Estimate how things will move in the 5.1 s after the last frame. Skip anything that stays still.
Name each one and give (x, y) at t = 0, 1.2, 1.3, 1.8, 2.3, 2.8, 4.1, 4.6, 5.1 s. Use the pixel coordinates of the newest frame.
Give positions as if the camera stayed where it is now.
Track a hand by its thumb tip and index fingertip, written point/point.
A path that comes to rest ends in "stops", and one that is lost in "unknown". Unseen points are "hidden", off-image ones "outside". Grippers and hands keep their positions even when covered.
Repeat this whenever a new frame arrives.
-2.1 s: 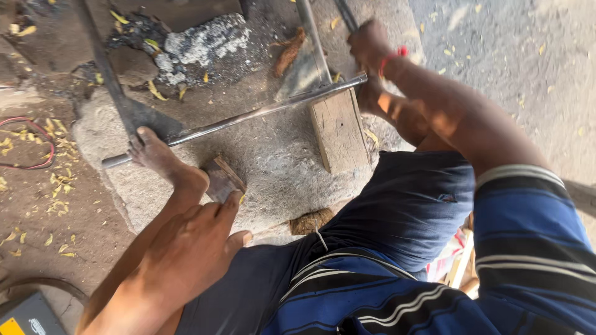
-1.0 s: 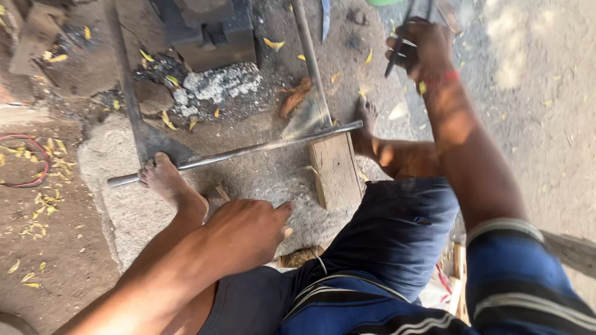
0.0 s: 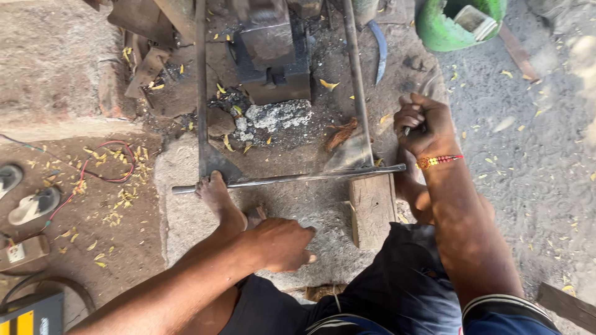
long metal tongs: (424, 91) (454, 87) (448, 87) (438, 85) (437, 86) (460, 62) (369, 90) (377, 83) (387, 75)
left hand: (303, 257)/(298, 245) (307, 251)/(305, 230) (302, 251)/(302, 229) (296, 252)/(296, 228) (297, 252)/(296, 228) (300, 249)/(299, 224) (279, 322)/(283, 276) (277, 322)/(278, 281) (287, 317)/(288, 275)
right hand: (415, 92)/(408, 97) (444, 88)/(430, 89) (439, 88)/(426, 90) (432, 87)/(415, 90) (431, 89)/(415, 91) (444, 83)/(431, 84) (385, 75)/(377, 83) unknown

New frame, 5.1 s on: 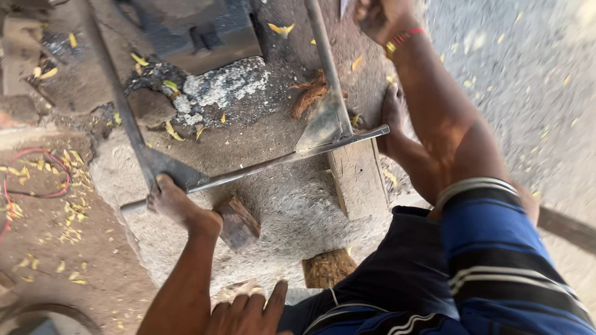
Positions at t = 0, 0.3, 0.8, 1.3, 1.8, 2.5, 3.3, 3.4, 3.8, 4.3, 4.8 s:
long metal tongs: (366, 0) outside (237, 6) (273, 21) (272, 17) (271, 8) (278, 48) (279, 53) (282, 76) (257, 65) (230, 54)
left hand: (284, 333)/(276, 280) (283, 320)/(290, 270) outside/(300, 285) (289, 329)/(295, 288) (295, 332)/(296, 287) (304, 325)/(299, 286) (323, 290)/(305, 263) (313, 265)/(294, 245) (294, 227)/(279, 216) (294, 208)/(284, 201) (216, 124)/(223, 128)
right hand: outside (394, 41)/(395, 37) (260, 35)/(266, 34) (310, 64)/(302, 49) (309, 70)/(301, 53) (296, 48)/(306, 46) (323, 38)/(320, 41) (312, 41)/(310, 43) (302, 52)/(303, 50) (299, 32)/(304, 58) (253, 68)/(256, 76)

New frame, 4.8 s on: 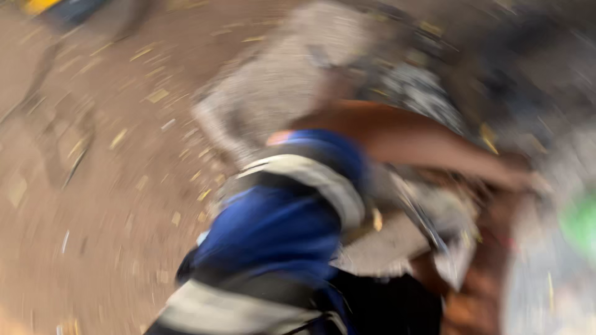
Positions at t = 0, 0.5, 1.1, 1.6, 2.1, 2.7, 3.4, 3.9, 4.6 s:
long metal tongs: (569, 185) (575, 165) (542, 176) (585, 167) (536, 194) (564, 242) (557, 243) (561, 240) (572, 217)
left hand: (491, 170)/(473, 170) (549, 195)/(525, 198) (510, 198)/(492, 196) (540, 189)/(531, 190) (489, 203)/(475, 202) (534, 272)/(511, 267) (527, 290)/(503, 281) (532, 277)/(502, 274) (542, 244)/(520, 246)
right hand: (509, 185)/(501, 188) (519, 187)/(510, 187) (486, 190)/(480, 189) (507, 168)/(511, 168) (476, 197)/(484, 196) (516, 257)/(499, 257) (499, 279)/(485, 279) (511, 265)/(493, 264) (523, 232)/(506, 234)

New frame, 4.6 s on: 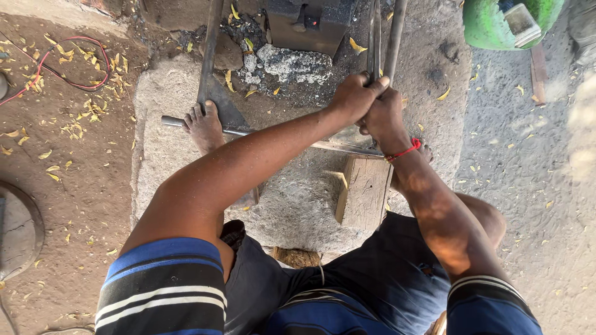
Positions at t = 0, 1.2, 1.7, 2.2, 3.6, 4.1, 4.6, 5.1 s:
long metal tongs: (375, 39) (356, 17) (367, 23) (388, 35) (393, 74) (390, 61) (384, 54) (379, 50)
left hand: (384, 79)/(381, 93) (362, 44)/(356, 62) (370, 57)/(365, 75) (395, 74)/(389, 88) (411, 128)/(401, 140) (407, 108)/(397, 119) (398, 96)/(389, 110) (392, 87)/(386, 100)
right hand: (365, 88)/(360, 102) (340, 57)/(335, 67) (352, 70)/(347, 77) (371, 87)/(367, 97) (391, 140)/(387, 142) (386, 117)/(380, 128) (377, 106)/(373, 117) (370, 97)/(366, 111)

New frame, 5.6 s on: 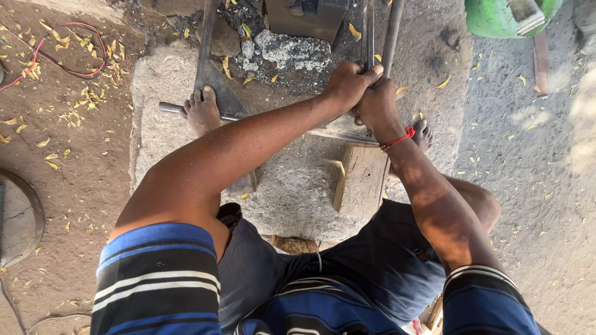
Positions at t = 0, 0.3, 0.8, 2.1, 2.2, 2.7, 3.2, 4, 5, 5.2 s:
long metal tongs: (369, 32) (366, 28) (357, 21) (360, 28) (362, 29) (367, 31) (366, 34) (377, 38) (388, 52) (393, 57)
left hand: (377, 68)/(373, 85) (373, 62)/(370, 78) (365, 53)/(359, 74) (370, 64)/(364, 83) (372, 65)/(367, 83) (377, 70)/(373, 86) (380, 74)/(376, 92) (394, 84)/(387, 101) (405, 106)/(397, 116) (406, 112)/(397, 122)
right hand: (357, 82)/(355, 91) (353, 78)/(349, 85) (344, 68)/(341, 77) (348, 77)/(346, 87) (349, 78)/(347, 89) (354, 83)/(352, 92) (358, 90)/(356, 101) (370, 97)/(367, 109) (386, 118)/(380, 132) (385, 124)/(379, 138)

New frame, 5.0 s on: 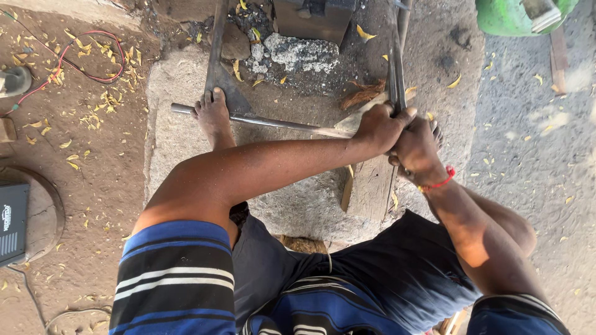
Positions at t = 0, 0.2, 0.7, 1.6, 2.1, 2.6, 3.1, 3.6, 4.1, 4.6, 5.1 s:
long metal tongs: (396, 58) (401, 62) (399, 53) (376, 32) (362, 14) (357, 8) (374, 14) (387, 19) (401, 37) (409, 44) (411, 57)
left hand: (413, 110)/(404, 121) (414, 116)/(405, 126) (407, 103)/(400, 116) (378, 64)/(370, 85) (366, 42)/(356, 55) (356, 31)/(350, 45) (374, 40)/(369, 56) (388, 47)/(383, 65) (408, 66)/(403, 85) (420, 81)/(411, 101) (424, 110)/(414, 126)
right hand: (393, 122)/(387, 135) (392, 127)/(387, 141) (383, 113)/(378, 123) (355, 77)/(351, 83) (340, 52)/(334, 60) (335, 41)/(333, 42) (354, 52)/(352, 58) (360, 63)/(357, 69) (386, 79)/(384, 86) (394, 96)/(390, 104) (407, 121)/(397, 130)

